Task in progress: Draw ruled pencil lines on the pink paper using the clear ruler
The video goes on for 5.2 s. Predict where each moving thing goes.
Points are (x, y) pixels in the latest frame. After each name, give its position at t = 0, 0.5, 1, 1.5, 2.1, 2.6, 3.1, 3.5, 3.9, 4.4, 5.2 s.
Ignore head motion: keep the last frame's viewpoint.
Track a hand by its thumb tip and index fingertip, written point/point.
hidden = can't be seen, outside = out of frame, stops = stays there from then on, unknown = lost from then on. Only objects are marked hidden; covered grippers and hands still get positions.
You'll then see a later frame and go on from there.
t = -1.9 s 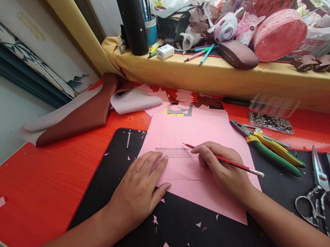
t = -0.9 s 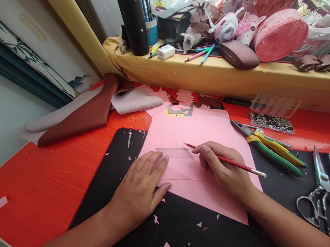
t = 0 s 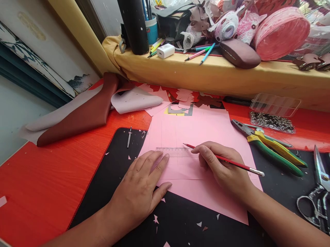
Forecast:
red pencil: (224, 158) (224, 158) (223, 159) (223, 159) (224, 158) (226, 155) (195, 140) (187, 142) (183, 142) stops
clear plastic ruler: (183, 152) (183, 152) (183, 152) (183, 153) (184, 152) (184, 152) (175, 152) (170, 152) stops
right hand: (199, 145)/(193, 157) (199, 145)/(193, 157) (198, 145)/(192, 156) (198, 145)/(193, 156) (199, 145)/(193, 156) (203, 141)/(196, 155) (171, 128)/(171, 151) (166, 131)/(165, 151) (162, 133)/(162, 153) stops

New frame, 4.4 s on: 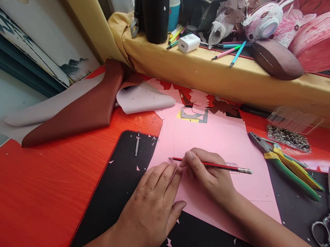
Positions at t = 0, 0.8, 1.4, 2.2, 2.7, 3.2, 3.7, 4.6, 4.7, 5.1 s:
red pencil: (210, 165) (211, 165) (212, 165) (208, 165) (228, 170) (245, 173) (249, 174) stops
clear plastic ruler: (185, 169) (185, 169) (185, 169) (186, 168) (198, 168) (203, 167) stops
right hand: (185, 151)/(180, 171) (184, 151)/(181, 171) (185, 152)/(181, 171) (184, 151)/(181, 170) (203, 156)/(198, 172) (221, 157)/(212, 174) (224, 158)/(214, 174) stops

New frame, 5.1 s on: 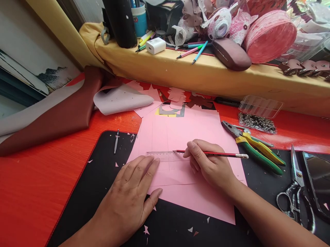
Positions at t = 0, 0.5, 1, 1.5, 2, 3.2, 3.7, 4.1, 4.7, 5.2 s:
red pencil: (210, 154) (211, 153) (211, 153) (208, 156) (205, 158) (216, 159) (214, 159) stops
clear plastic ruler: (177, 156) (177, 156) (177, 156) (176, 157) (174, 157) (177, 170) (178, 170) (179, 161) (176, 156) (176, 155)
left hand: (156, 183)/(159, 161) (157, 183)/(160, 161) (156, 183)/(159, 161) (156, 184)/(160, 162) (157, 184)/(159, 162) (156, 190)/(161, 180) (156, 188)/(163, 176) (157, 186)/(161, 167) (156, 184)/(160, 163) (156, 183)/(160, 161)
right hand: (188, 141)/(186, 159) (189, 140)/(186, 159) (188, 141)/(185, 160) (186, 146)/(182, 162) (183, 148)/(179, 163) (195, 144)/(188, 157) (193, 145)/(187, 158) (192, 145)/(185, 159) (190, 145)/(184, 159) (189, 146)/(184, 159)

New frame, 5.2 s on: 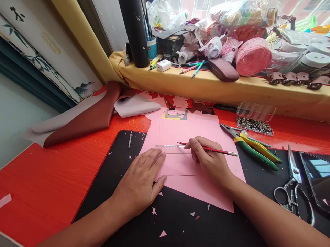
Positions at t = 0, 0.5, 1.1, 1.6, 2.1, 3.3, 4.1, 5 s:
red pencil: (208, 149) (206, 149) (207, 149) (206, 149) (206, 149) (207, 145) (183, 138) (182, 139)
clear plastic ruler: (179, 150) (179, 149) (180, 149) (180, 149) (180, 149) (180, 149) (171, 149) (171, 149)
right hand: (189, 138)/(186, 151) (188, 138)/(186, 152) (188, 138)/(185, 152) (188, 139)/(185, 152) (187, 139)/(185, 152) (190, 134)/(187, 148) (166, 128)/(168, 146) (164, 129)/(168, 147)

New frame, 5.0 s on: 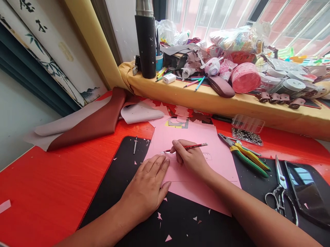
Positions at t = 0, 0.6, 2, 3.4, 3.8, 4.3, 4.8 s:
red pencil: (187, 148) (200, 150) (208, 153) (205, 153) stops
clear plastic ruler: (174, 156) (183, 156) (173, 183) stops
left hand: (168, 178)/(170, 160) (166, 178)/(170, 161) (172, 189)/(176, 170) (169, 190)/(178, 170) stops
right hand: (171, 138)/(173, 154) (186, 140)/(185, 155) (194, 142)/(188, 155) (191, 144)/(186, 155) stops

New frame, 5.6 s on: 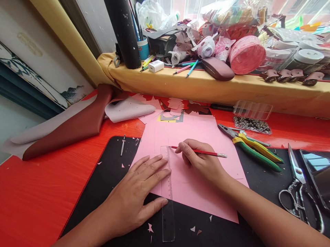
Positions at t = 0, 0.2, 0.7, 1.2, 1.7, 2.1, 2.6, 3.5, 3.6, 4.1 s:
red pencil: (198, 151) (198, 151) (198, 151) (200, 151) (200, 151) (199, 149) (181, 147) (179, 149) stops
clear plastic ruler: (167, 188) (166, 188) (166, 188) (166, 188) (154, 186) (148, 189) (148, 189) (149, 187) stops
left hand: (162, 196)/(172, 171) (162, 195)/(171, 171) (162, 195)/(172, 170) (162, 196)/(171, 171) (151, 193)/(160, 169) (142, 194)/(154, 171) (144, 196)/(154, 173) stops
right hand: (178, 142)/(177, 155) (178, 142)/(178, 155) (179, 142)/(178, 155) (181, 141)/(179, 155) (182, 140)/(179, 155) (180, 138)/(179, 153) (162, 136)/(162, 153) (159, 138)/(161, 154) stops

